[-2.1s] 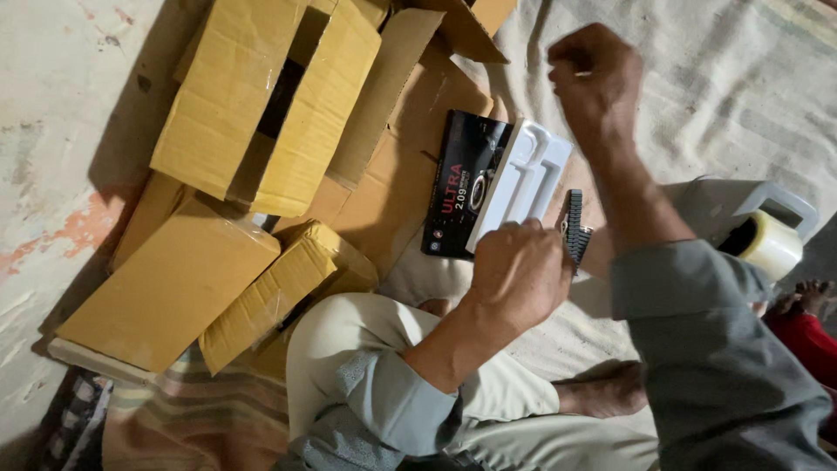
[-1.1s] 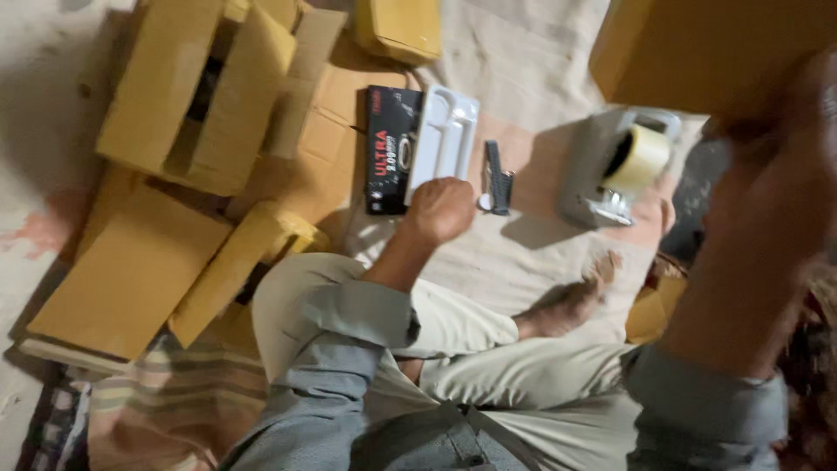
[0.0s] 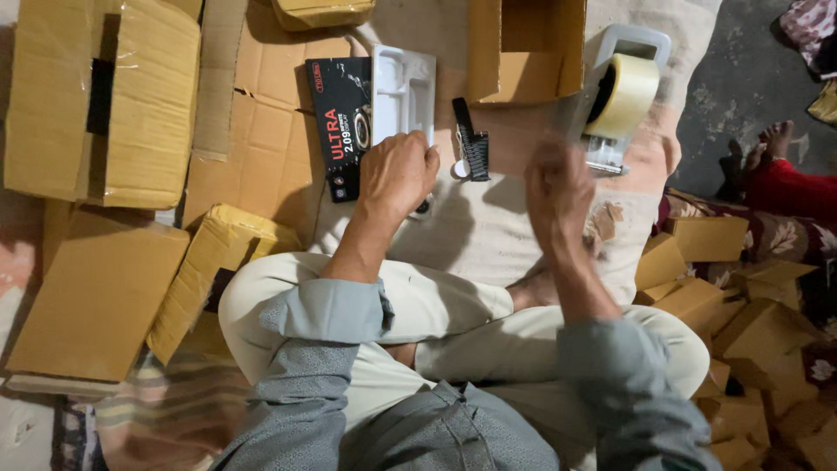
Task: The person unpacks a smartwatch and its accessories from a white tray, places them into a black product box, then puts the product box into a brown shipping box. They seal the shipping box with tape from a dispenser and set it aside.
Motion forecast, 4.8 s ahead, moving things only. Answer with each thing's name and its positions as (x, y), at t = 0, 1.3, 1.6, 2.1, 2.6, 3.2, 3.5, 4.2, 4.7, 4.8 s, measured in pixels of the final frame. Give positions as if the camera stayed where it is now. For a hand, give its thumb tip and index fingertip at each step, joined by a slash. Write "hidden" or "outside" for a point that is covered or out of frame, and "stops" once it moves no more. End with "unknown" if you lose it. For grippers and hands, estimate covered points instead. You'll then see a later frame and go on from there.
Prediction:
white plastic tray: (403, 107) (403, 107) (403, 107) (476, 226) (472, 214) (470, 209) stops
smartwatch body: (421, 205) (425, 213) (454, 225) (583, 210) (603, 217) (562, 222) (556, 213) (568, 209) (556, 209) (557, 219)
left hand: (433, 150)/(419, 160) (386, 126)/(366, 120) (386, 141)/(369, 127) (462, 224)/(438, 203) (464, 199)/(450, 180) (458, 189)/(444, 172) (461, 187)/(446, 170) (461, 185)/(445, 168) (458, 188)/(441, 170) (456, 189)/(439, 171)
right hand: (536, 157)/(544, 145) (416, 226)/(438, 201) (442, 229)/(457, 208) (637, 199)/(588, 192) (640, 188)/(591, 212) (590, 187)/(544, 191) (577, 195)/(551, 200) (623, 189)/(569, 197) (560, 223)/(549, 195) (556, 227)/(549, 208)

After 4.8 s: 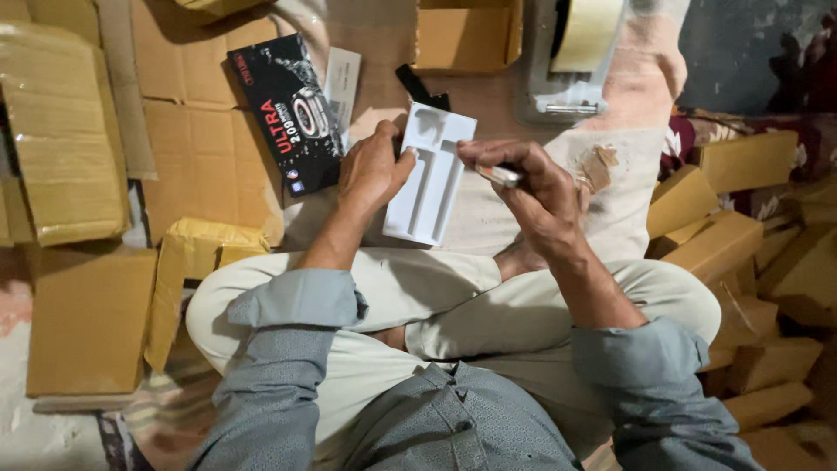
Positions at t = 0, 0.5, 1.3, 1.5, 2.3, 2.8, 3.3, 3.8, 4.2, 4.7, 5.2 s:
white plastic tray: (429, 174) (426, 174) (424, 175) (424, 175) (466, 190) (486, 206) (482, 191) (459, 206) (460, 196) (338, 122) (337, 114)
smartwatch body: (498, 174) (474, 183) (428, 168) (439, 175) (480, 152) (475, 158) (464, 144) (449, 159) (452, 144) (301, 66) (291, 58)
long black ribbed watch strap: (413, 85) (413, 85) (413, 85) (413, 85) (413, 85) (413, 85) (413, 85) (413, 85) (413, 85) (426, 100) (467, 168)
short black watch strap with buckle: (439, 102) (439, 102) (439, 102) (439, 102) (439, 102) (439, 102) (439, 102) (439, 102) (439, 102) (447, 111) (493, 167)
left hand: (412, 152)/(393, 133) (411, 145)/(393, 124) (374, 114)/(474, 132) (395, 126)/(468, 133) (455, 160)/(445, 133) (469, 173)/(472, 156) (457, 161)/(458, 147) (441, 169)/(448, 153) (455, 191)/(448, 172) (329, 126)/(319, 107) (326, 115)/(316, 91)
right hand: (500, 183)/(485, 163) (473, 199)/(463, 177) (491, 162)/(484, 151) (460, 186)/(459, 162) (494, 152)/(498, 132) (488, 153)/(496, 138) (492, 156)/(488, 133) (507, 150)/(522, 130) (493, 158)/(492, 150) (453, 148)/(471, 124) (507, 178)/(508, 164)

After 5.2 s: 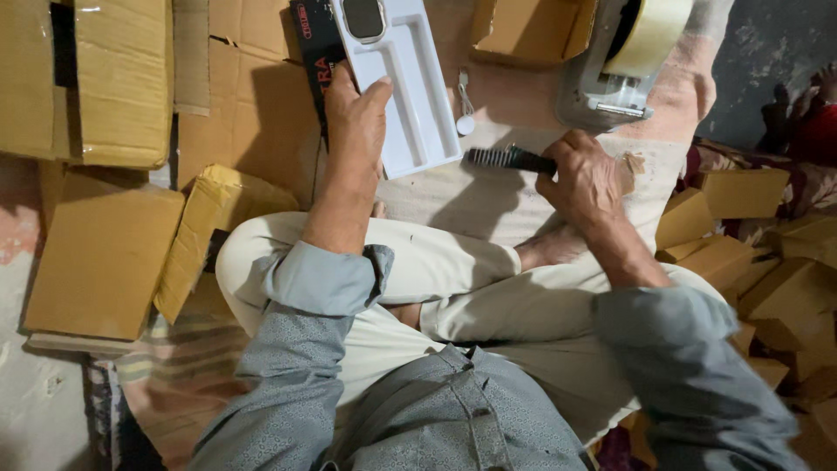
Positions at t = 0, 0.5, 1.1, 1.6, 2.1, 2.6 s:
white plastic tray: (399, 81) (405, 89) (415, 96) (461, 122) (461, 122) (402, 93)
smartwatch body: (364, 16) (371, 25) (383, 34) (443, 65) (441, 69) (363, 40)
long black ribbed watch strap: (507, 158) (517, 161) (517, 155) (514, 145) (477, 138) (423, 97)
short black watch strap with buckle: (531, 162) (497, 149) (497, 149) (496, 145) stops
left hand: (387, 81)/(379, 55) (392, 89)/(385, 64) (400, 91)/(393, 64) (446, 109)/(440, 101) (440, 109)/(444, 109) (380, 79)/(381, 69)
right hand: (545, 173)/(548, 160) (553, 145)/(554, 134) (522, 158)/(534, 153) (531, 153)/(533, 155) (490, 139)/(507, 147) (506, 153)/(513, 144)

